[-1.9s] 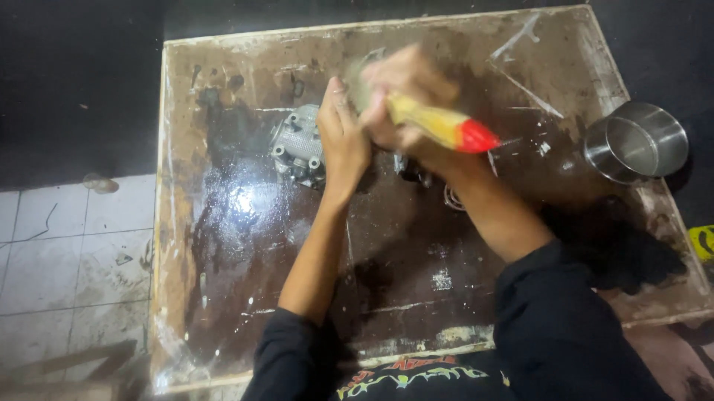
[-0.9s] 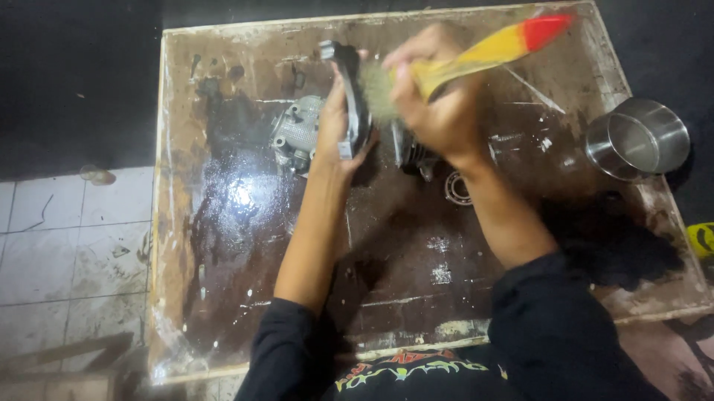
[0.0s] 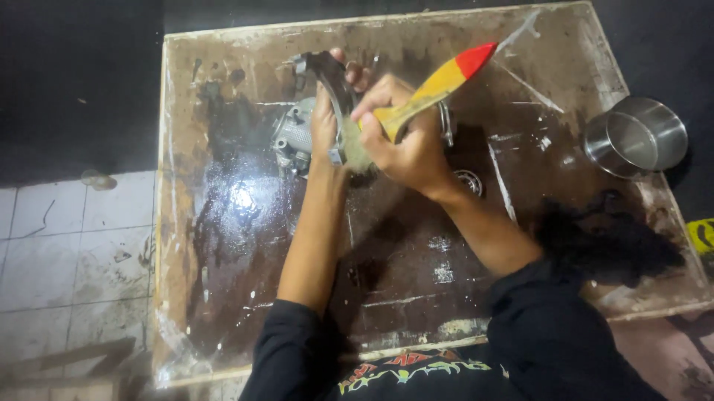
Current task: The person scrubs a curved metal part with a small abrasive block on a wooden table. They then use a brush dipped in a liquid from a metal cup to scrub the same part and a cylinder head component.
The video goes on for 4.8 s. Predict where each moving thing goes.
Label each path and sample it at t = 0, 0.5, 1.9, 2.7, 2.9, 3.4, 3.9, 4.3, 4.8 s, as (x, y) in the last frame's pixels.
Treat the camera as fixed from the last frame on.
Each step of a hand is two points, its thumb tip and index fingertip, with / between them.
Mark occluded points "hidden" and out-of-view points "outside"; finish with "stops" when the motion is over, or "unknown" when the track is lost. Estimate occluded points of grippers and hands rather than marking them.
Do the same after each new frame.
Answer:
curved metal brake shoe: (335, 98) (344, 93) (371, 116) (335, 107) (336, 104) (365, 114) (367, 88) (358, 89) (354, 96)
yellow paintbrush with red tip: (415, 106) (417, 126) (459, 86) (458, 89) (431, 92) (406, 108) (444, 85) (517, 79) (456, 89)
left hand: (322, 73)/(337, 51) (334, 67)/(348, 45) (363, 80)/(376, 63) (308, 69)/(323, 66) (302, 63)/(326, 74) (345, 79)/(356, 54) (366, 77)/(382, 79) (326, 64)/(369, 72) (329, 72)/(359, 90)
right hand: (367, 113)/(363, 113) (372, 117)/(369, 110) (400, 64)/(396, 52) (423, 104)/(417, 103) (398, 117)/(390, 121) (381, 135)/(379, 133) (397, 114)/(409, 109) (445, 82)/(451, 78) (429, 102)/(431, 106)

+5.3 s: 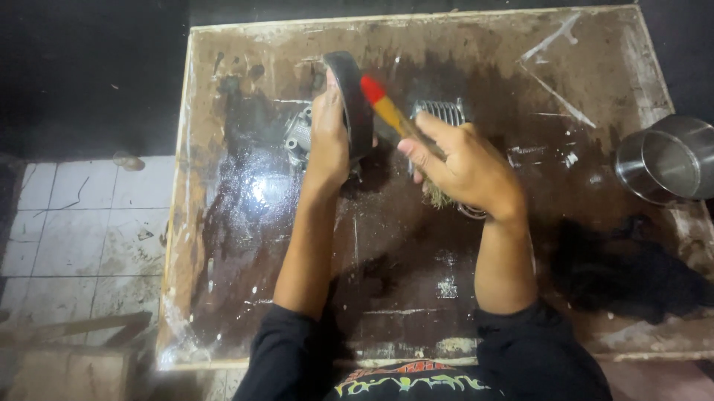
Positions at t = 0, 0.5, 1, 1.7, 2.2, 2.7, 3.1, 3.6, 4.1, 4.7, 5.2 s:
curved metal brake shoe: (355, 102) (355, 103) (376, 116) (380, 119) (394, 122) (390, 128) (394, 125) (389, 120) (382, 115) (378, 115) (365, 113)
yellow paintbrush with red tip: (408, 136) (496, 92) (514, 105) (510, 97) (440, 110) (437, 113) (439, 113) (539, 85) (544, 88) (525, 97) (538, 102)
left hand: (328, 81)/(362, 99) (331, 80)/(362, 94) (354, 87)/(383, 112) (364, 94)/(393, 122) (379, 106)/(412, 127) (375, 107)/(415, 131) (379, 111)/(417, 134) (371, 101)/(398, 124) (366, 99)/(390, 112) (359, 99)/(377, 101) (346, 90)/(373, 124)
right hand: (402, 149)/(407, 145) (453, 102)/(462, 97) (437, 110)/(485, 85) (442, 120)/(466, 103) (403, 143)/(413, 139) (407, 146)/(414, 146) (403, 148)/(414, 147) (517, 70)/(499, 78) (505, 78)/(491, 86) (490, 86)/(477, 125) (503, 92)/(490, 135)

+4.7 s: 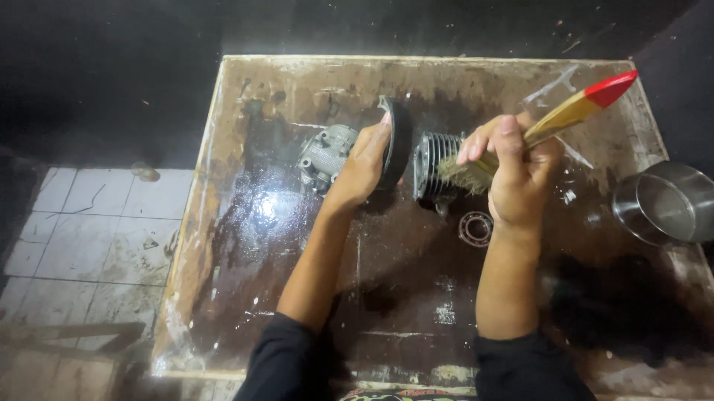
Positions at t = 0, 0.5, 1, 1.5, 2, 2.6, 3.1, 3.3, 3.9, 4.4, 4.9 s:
curved metal brake shoe: (397, 140) (388, 137) (387, 139) (385, 138) (379, 137) (375, 131) (375, 135) (375, 135) (383, 137) (391, 149) (398, 152)
yellow paintbrush with red tip: (538, 131) (550, 137) (553, 139) (544, 143) (541, 143) (539, 138) (542, 139) (546, 142) (538, 149) (551, 166) (536, 165)
left hand: (382, 124)/(397, 128) (372, 115)/(394, 147) (375, 110)/(396, 149) (374, 109)/(397, 140) (370, 108)/(392, 137) (366, 106)/(386, 136) (364, 108)/(386, 137) (364, 106)/(387, 138) (374, 107)/(397, 134) (387, 121)/(414, 132) (393, 118)/(431, 136)
right hand: (507, 120)/(492, 154) (519, 126)/(504, 164) (526, 125)/(504, 166) (517, 133)/(493, 169) (518, 133)/(495, 168) (510, 127)/(496, 165) (515, 135)/(493, 168) (517, 137)/(495, 169) (501, 144)/(492, 174) (500, 165)/(499, 185) (488, 167)/(487, 182)

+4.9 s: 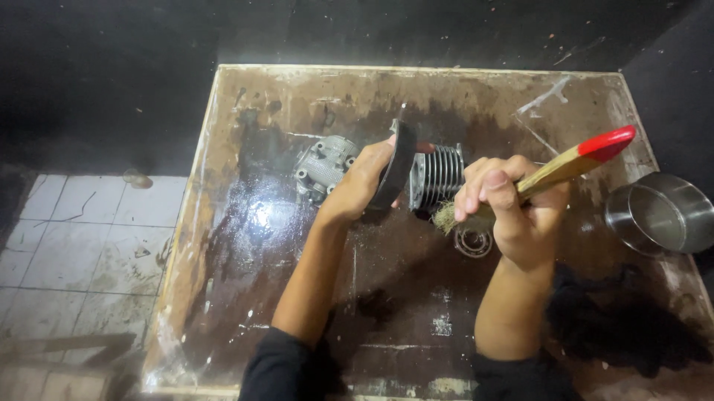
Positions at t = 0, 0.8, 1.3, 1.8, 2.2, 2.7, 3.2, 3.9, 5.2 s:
curved metal brake shoe: (398, 165) (408, 168) (405, 161) (427, 170) (392, 152) (385, 151) (381, 154) (382, 155) (377, 142)
yellow paintbrush with red tip: (535, 180) (476, 166) (566, 138) (574, 89) outside (673, 196) (677, 192) hidden (676, 152)
left hand: (393, 132)/(430, 149) (401, 142)/(436, 146) (393, 139)/(418, 153) (417, 163)/(423, 164) (378, 125)/(403, 154) (372, 121)/(396, 147) (373, 125)/(394, 157) (372, 123)/(391, 157) (356, 110)/(391, 141)
right hand: (489, 182)/(487, 197) (443, 162)/(438, 137) (539, 125)/(498, 136) (634, 67)/(626, 70) (690, 190)/(696, 199) (639, 204)/(646, 199) (641, 201)/(649, 202) (692, 189)/(677, 193) (677, 128)/(657, 127)

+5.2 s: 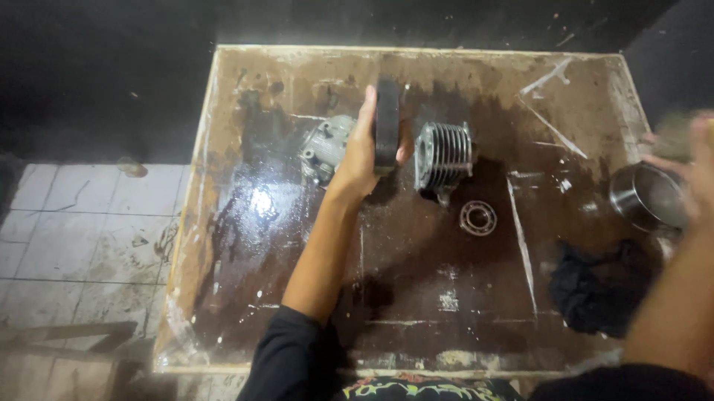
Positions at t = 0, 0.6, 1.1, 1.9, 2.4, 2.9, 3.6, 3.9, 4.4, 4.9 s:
curved metal brake shoe: (386, 123) (428, 135) (416, 138) (407, 140) (422, 141) (417, 150) (424, 142) (430, 148) (423, 158) (402, 137)
yellow paintbrush with red tip: (681, 136) (508, 55) (511, 50) (481, 151) (586, 68) (543, 118) (501, 201) (505, 174) (528, 107) (449, 243)
left hand: (365, 88)/(400, 121) (411, 124)/(434, 131) (402, 118)/(417, 139) (398, 128)/(412, 138) (404, 142)/(421, 136) (403, 157)/(413, 140) (411, 160)/(420, 139) (420, 168)/(416, 178) (407, 162)/(406, 170) (387, 159)/(390, 141)
right hand: (684, 112)/(662, 111) (456, 66)/(465, 81) (447, 63)/(461, 79) (449, 71)/(455, 86) (482, 72)/(485, 86) (455, 120)/(457, 126) (424, 171)/(429, 158) (452, 124)/(454, 133) (440, 116)/(446, 128) (383, 191)/(397, 177)

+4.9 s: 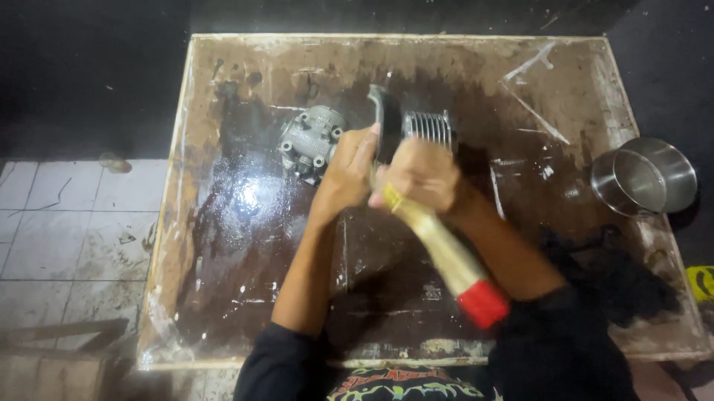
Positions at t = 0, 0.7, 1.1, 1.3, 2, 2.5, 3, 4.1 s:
curved metal brake shoe: (387, 125) (377, 127) (372, 103) (364, 100) (352, 99) (358, 106) (355, 112) (402, 128)
yellow paintbrush with red tip: (435, 239) (465, 169) (563, 104) (560, 121) (490, 124) (482, 131) (520, 109) (529, 109)
left hand: (372, 149)/(374, 129) (379, 151)/(376, 119) (365, 115)/(389, 126) (361, 111)/(364, 112) (344, 102)/(338, 98) (341, 100)/(351, 91) (341, 108)/(364, 103) (389, 129)/(396, 157)
right hand: (366, 185)/(381, 171) (378, 136)/(385, 127) (481, 81)/(472, 69) (480, 105)/(463, 93) (414, 116)/(415, 105) (402, 133)/(401, 119) (445, 111)/(450, 119) (468, 80)/(467, 78)

